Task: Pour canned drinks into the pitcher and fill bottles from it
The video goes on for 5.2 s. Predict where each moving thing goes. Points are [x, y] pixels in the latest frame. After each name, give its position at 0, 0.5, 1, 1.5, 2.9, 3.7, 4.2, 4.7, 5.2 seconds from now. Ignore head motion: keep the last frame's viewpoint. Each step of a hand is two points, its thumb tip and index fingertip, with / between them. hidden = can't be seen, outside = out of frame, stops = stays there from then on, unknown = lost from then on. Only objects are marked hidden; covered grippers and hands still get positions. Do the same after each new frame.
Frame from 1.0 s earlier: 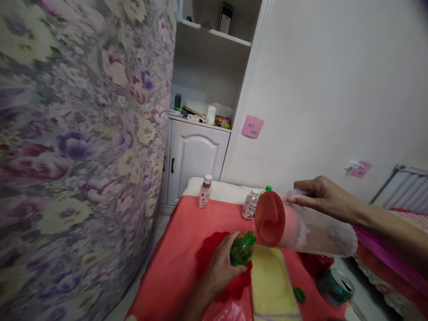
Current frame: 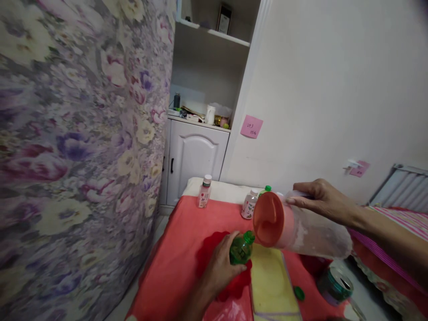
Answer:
clear pitcher with orange lid: [301, 227] [295, 240] [284, 243] [286, 241] stops
green plastic bottle: [241, 251] [240, 251] [234, 250] [233, 246] [237, 252] [235, 254] stops
green bottle cap: [299, 292] [299, 292] [299, 292] [299, 292] [287, 296] [247, 230] stops
left hand: [240, 268]/[239, 233] [240, 268]/[240, 233] [238, 259]/[232, 226] [239, 252]/[229, 225] [243, 261]/[236, 229] [238, 266]/[237, 230] stops
right hand: [288, 201]/[307, 207] [295, 209]/[310, 220] [307, 223]/[311, 239] [312, 241]/[307, 253] [287, 306]/[279, 290] [248, 238]/[243, 225] [252, 238]/[236, 230] [244, 237]/[244, 223] [245, 235]/[242, 221]

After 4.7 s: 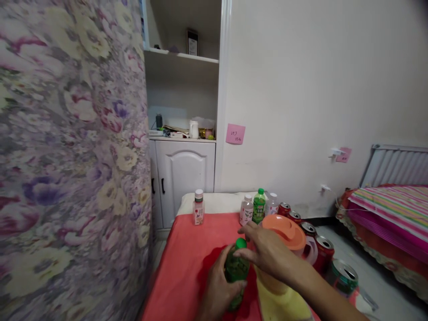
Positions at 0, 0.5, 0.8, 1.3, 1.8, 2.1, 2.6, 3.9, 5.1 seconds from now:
green plastic bottle: [236, 272] [235, 271] [235, 271] [234, 270] [235, 270] [237, 254] [263, 202] [277, 211] [277, 211]
green bottle cap: [241, 243] [240, 242] [240, 243] [240, 243] [240, 243] [245, 225] [270, 180] [280, 199] [280, 200]
left hand: [240, 286]/[235, 245] [238, 284]/[233, 243] [239, 283]/[233, 243] [239, 281]/[234, 244] [239, 281]/[236, 244] [238, 272]/[223, 236] [225, 258]/[217, 239] [228, 258]/[224, 246] [219, 262]/[215, 248]
right hand: [240, 250]/[238, 236] [241, 249]/[236, 233] [238, 250]/[238, 236] [241, 250]/[236, 238] [240, 256]/[234, 236] [243, 235]/[243, 230] [267, 185]/[267, 182] [278, 202]/[277, 195] [192, 209]/[192, 199]

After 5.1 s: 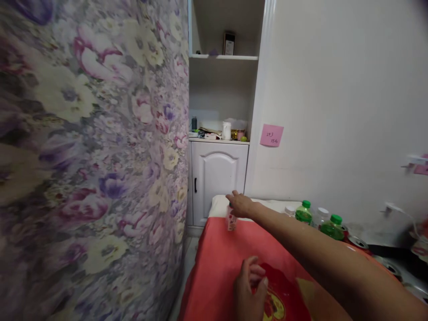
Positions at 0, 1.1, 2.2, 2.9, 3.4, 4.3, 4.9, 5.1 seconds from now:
clear bottle with green neck band: [231, 217] [250, 260] [306, 306] [291, 302] [293, 303] [295, 304] [288, 292] [287, 289]
white bottle cap: hidden [276, 256] outside outside outside outside outside outside
left hand: [264, 281]/[258, 262] [254, 278]/[240, 246] [296, 314]/[293, 280] outside/[294, 282] outside/[297, 284] outside/[295, 282] [301, 310]/[285, 268] [302, 306]/[282, 266]
right hand: [230, 211]/[228, 201] [275, 264]/[265, 251] outside/[361, 312] outside/[353, 304] outside/[361, 304] outside/[373, 310] outside outside

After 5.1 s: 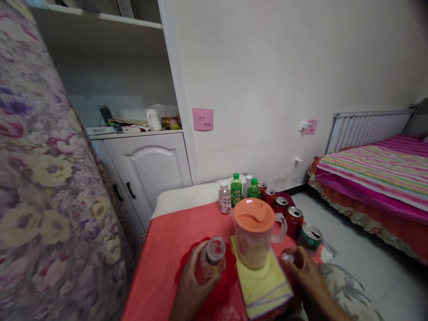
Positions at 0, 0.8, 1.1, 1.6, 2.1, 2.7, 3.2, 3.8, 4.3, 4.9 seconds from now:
clear pitcher with orange lid: [253, 233] [253, 233] [253, 233] [253, 234] [246, 228] [248, 235] [250, 230] [247, 227] stops
clear bottle with green neck band: [211, 261] [204, 259] [207, 260] [209, 259] [210, 262] [211, 267] stops
left hand: [217, 270]/[207, 245] [210, 262]/[200, 244] [212, 263]/[201, 244] [213, 265]/[202, 244] unknown
right hand: [285, 259]/[288, 255] [291, 261]/[288, 257] [286, 237]/[284, 230] [277, 221]/[277, 235] [271, 208]/[274, 221] [263, 206]/[270, 215] [252, 200]/[265, 205] [241, 198]/[257, 201] [235, 197]/[255, 198] [230, 198]/[251, 197]

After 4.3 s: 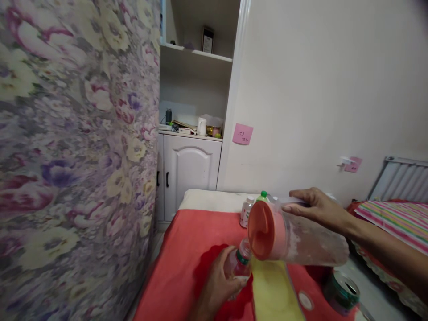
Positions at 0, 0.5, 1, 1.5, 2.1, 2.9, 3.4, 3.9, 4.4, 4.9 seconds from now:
right hand: [283, 207]/[299, 214] [279, 206]/[296, 212] [278, 206]/[296, 211] [278, 206]/[296, 211] [281, 205]/[300, 209] [282, 205]/[305, 205] [281, 203]/[305, 204] [279, 204]/[303, 204] [276, 204]/[301, 206] [271, 208]/[294, 208]

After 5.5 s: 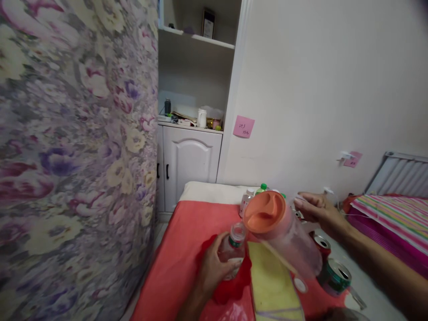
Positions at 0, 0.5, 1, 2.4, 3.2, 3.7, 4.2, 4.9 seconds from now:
clear pitcher with orange lid: [283, 233] hidden hidden [289, 249] stops
clear bottle with green neck band: [232, 252] [230, 247] [232, 246] [233, 254] [233, 260] stops
white bottle cap: [300, 284] [300, 284] [300, 284] [295, 300] [245, 233] [242, 234] [242, 231] [240, 230]
left hand: [238, 261]/[232, 234] [236, 253]/[228, 232] [238, 251]/[227, 233] [239, 263]/[231, 237] [238, 270]/[233, 238] [238, 272]/[233, 238] unknown

